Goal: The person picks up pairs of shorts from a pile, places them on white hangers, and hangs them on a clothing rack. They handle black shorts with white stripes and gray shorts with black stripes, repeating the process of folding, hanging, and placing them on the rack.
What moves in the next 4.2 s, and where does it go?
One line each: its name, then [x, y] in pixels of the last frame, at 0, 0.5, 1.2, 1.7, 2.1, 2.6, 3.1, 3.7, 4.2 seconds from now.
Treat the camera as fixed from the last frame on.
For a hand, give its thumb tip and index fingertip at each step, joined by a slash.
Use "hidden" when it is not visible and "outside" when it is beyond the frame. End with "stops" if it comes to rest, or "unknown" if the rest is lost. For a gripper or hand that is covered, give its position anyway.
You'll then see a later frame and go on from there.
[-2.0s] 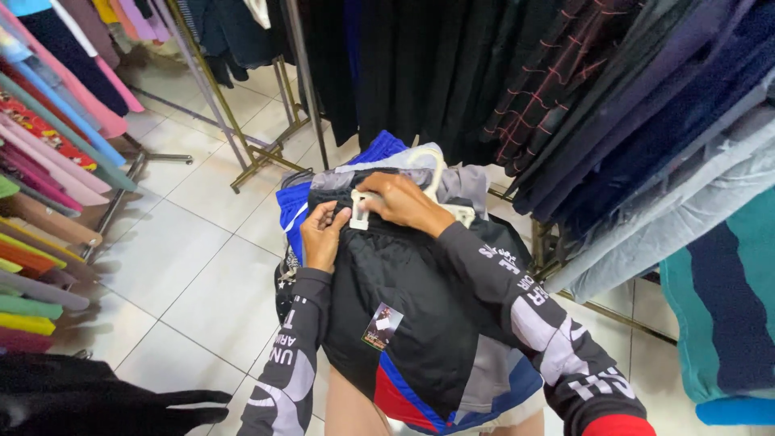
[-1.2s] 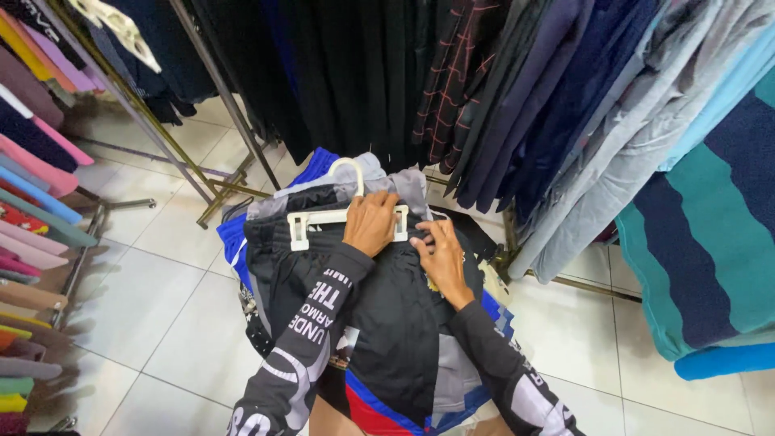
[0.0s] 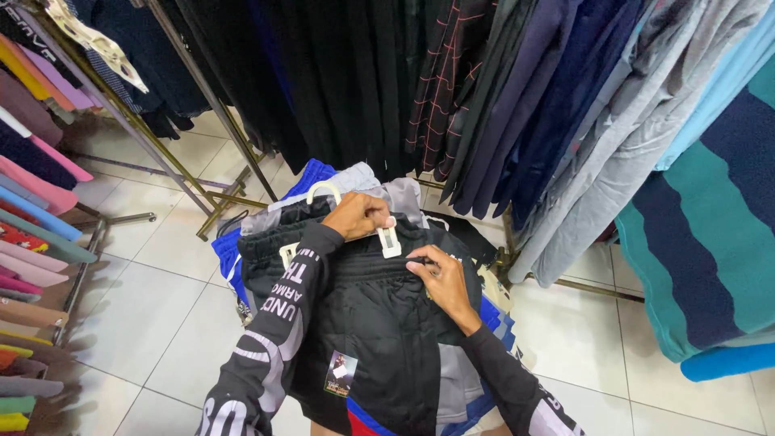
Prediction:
black shorts with red and blue panel: [378, 345] [378, 347] [379, 353] [376, 348] [367, 349] [353, 329] [333, 330] stops
cream clip hanger: [338, 235] [341, 242] [341, 255] [335, 256] [340, 257] [348, 227] [342, 227] [329, 227] [310, 229]
left hand: [390, 225]/[385, 223] [384, 228]/[378, 228] [387, 242]/[382, 243] [382, 240]/[379, 232] [338, 274]/[327, 262] [344, 234]/[330, 229] [332, 238]/[319, 241] [319, 232]/[300, 241] [301, 240]/[290, 244]
right hand: [409, 265]/[407, 257] [408, 262]/[406, 254] [401, 260]/[404, 253] [402, 257]/[403, 248] [402, 259]/[402, 246] [381, 351]/[365, 306] [355, 368]/[328, 320] [322, 435]/[291, 409] [376, 395]/[358, 370]

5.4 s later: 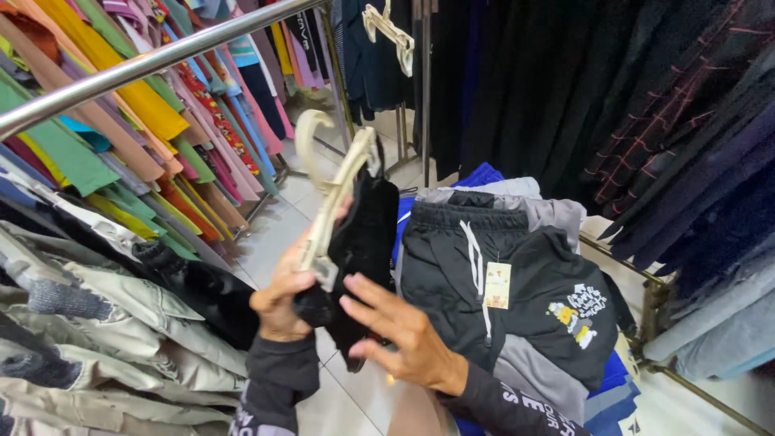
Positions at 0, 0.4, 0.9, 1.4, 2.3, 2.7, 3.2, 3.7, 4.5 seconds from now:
black shorts with red and blue panel: [361, 254] [332, 273] [373, 294] [348, 257] [269, 217] [242, 208] [264, 235] [265, 285] [265, 285]
cream clip hanger: [335, 196] [290, 192] [350, 214] [344, 211] [231, 127] [182, 128] [171, 144] [136, 172] hidden
black drawstring shorts with cartoon print: [503, 303] [503, 303] [503, 303] [503, 303] [503, 303] [503, 303] [503, 303] [503, 303] [517, 295]
left hand: [304, 289]/[343, 209] [239, 271]/[285, 213] [335, 287]/[344, 228] [326, 277]/[342, 229] [363, 267]/[304, 229] [328, 253]/[252, 224] [356, 261]/[288, 229] [450, 318]/[445, 288] [470, 296]/[471, 276]
right hand: [352, 352]/[342, 303] [362, 337]/[356, 301] [384, 284]/[384, 270] [354, 280]/[353, 235] [233, 160]/[241, 145] [175, 150]/[193, 143] [167, 175]/[180, 132] [466, 254]/[466, 236] [585, 295]/[613, 283]

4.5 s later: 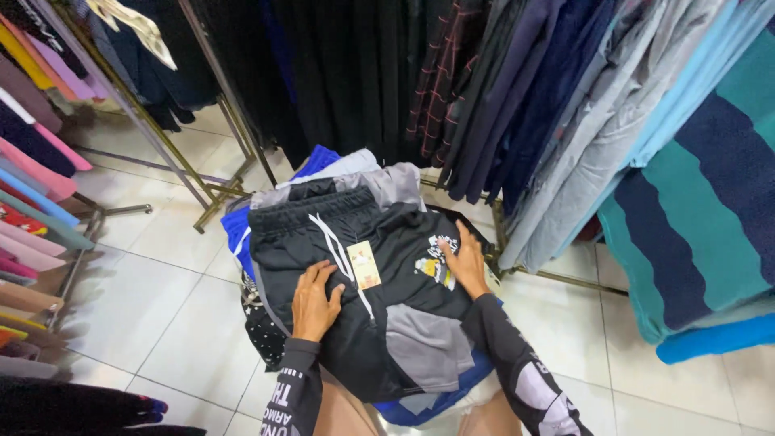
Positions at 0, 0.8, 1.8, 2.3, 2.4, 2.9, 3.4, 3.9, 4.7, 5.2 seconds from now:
black drawstring shorts with cartoon print: [369, 279] [376, 309] [383, 324] [444, 416] [433, 403] [395, 335] stops
left hand: [342, 289]/[337, 268] [282, 265]/[270, 248] [319, 249]/[317, 232] [305, 421]/[307, 398] [310, 359]/[310, 328] [356, 267]/[373, 251] [362, 259]/[370, 247] [411, 235]/[400, 228] [396, 266]/[404, 247] [396, 269]/[407, 247]
right hand: [440, 242]/[458, 222] [517, 307]/[529, 293] [453, 253]/[448, 233] [581, 331]/[582, 311] [531, 283]/[532, 268] [369, 279]/[367, 274] [374, 397]/[368, 387] [392, 302]/[390, 274] [415, 280]/[425, 252] [445, 324]/[461, 295]

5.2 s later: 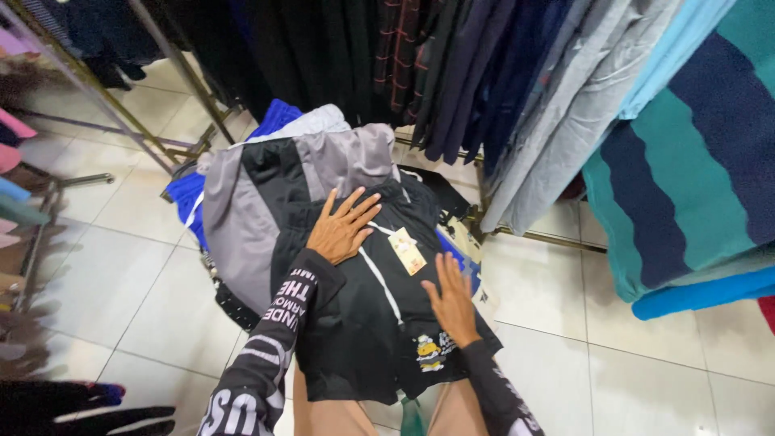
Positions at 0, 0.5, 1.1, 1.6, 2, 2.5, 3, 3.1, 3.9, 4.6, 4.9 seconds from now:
left hand: [371, 230]/[382, 206] [305, 226]/[335, 213] [314, 229]/[338, 216] [303, 240]/[337, 214] [300, 238]/[338, 213] [349, 261]/[328, 230] [356, 232]/[361, 209] [354, 232]/[360, 208] [328, 248]/[316, 215] [302, 228]/[313, 204] [305, 270]/[295, 273]
right hand: [424, 284]/[440, 254] [334, 289]/[322, 255] [303, 293]/[304, 247] [295, 314]/[289, 305] [366, 300]/[362, 265] [367, 247]/[377, 205] [375, 255]/[377, 247] [374, 274]/[375, 262] [350, 237]/[362, 195] [310, 357]/[307, 342] [345, 251]/[337, 227]

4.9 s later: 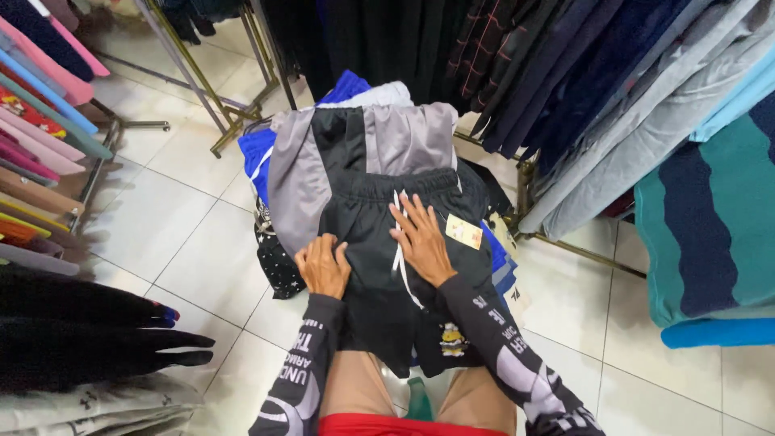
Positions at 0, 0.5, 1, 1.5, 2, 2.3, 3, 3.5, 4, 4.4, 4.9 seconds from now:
left hand: [347, 242]/[338, 243] [381, 229]/[375, 200] [387, 208]/[394, 184] [385, 206]/[389, 179] [366, 209]/[368, 184] [361, 212]/[363, 183] [363, 230]/[362, 198] [358, 226]/[362, 205] outside outside outside
right hand: [391, 230]/[388, 205] [385, 234]/[390, 202] [388, 218]/[415, 186] [396, 200]/[427, 171] [382, 221]/[395, 185] [400, 277]/[401, 242] [411, 305]/[412, 272] [439, 283]/[426, 262] outside outside outside

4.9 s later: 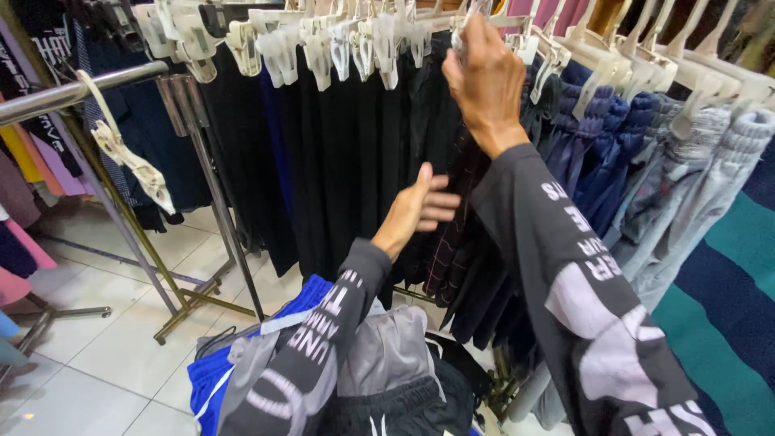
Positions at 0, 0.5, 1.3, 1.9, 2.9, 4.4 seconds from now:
black drawstring shorts with cartoon print: [394, 412] [394, 412] [394, 412] [394, 412] outside outside
white clip hanger: [488, 27] [475, 284] [395, 406] [391, 419] outside [401, 424]
left hand: [422, 168]/[449, 181] [315, 360]/[365, 358] [334, 424]/[320, 390] [332, 416]/[323, 388] [342, 405]/[324, 381] [326, 417]/[319, 406]
right hand: [458, 47]/[469, 36] [517, 301]/[536, 283] [439, 382]/[433, 365] [428, 381]/[423, 357] [402, 398]/[401, 376] [340, 395]/[348, 386]

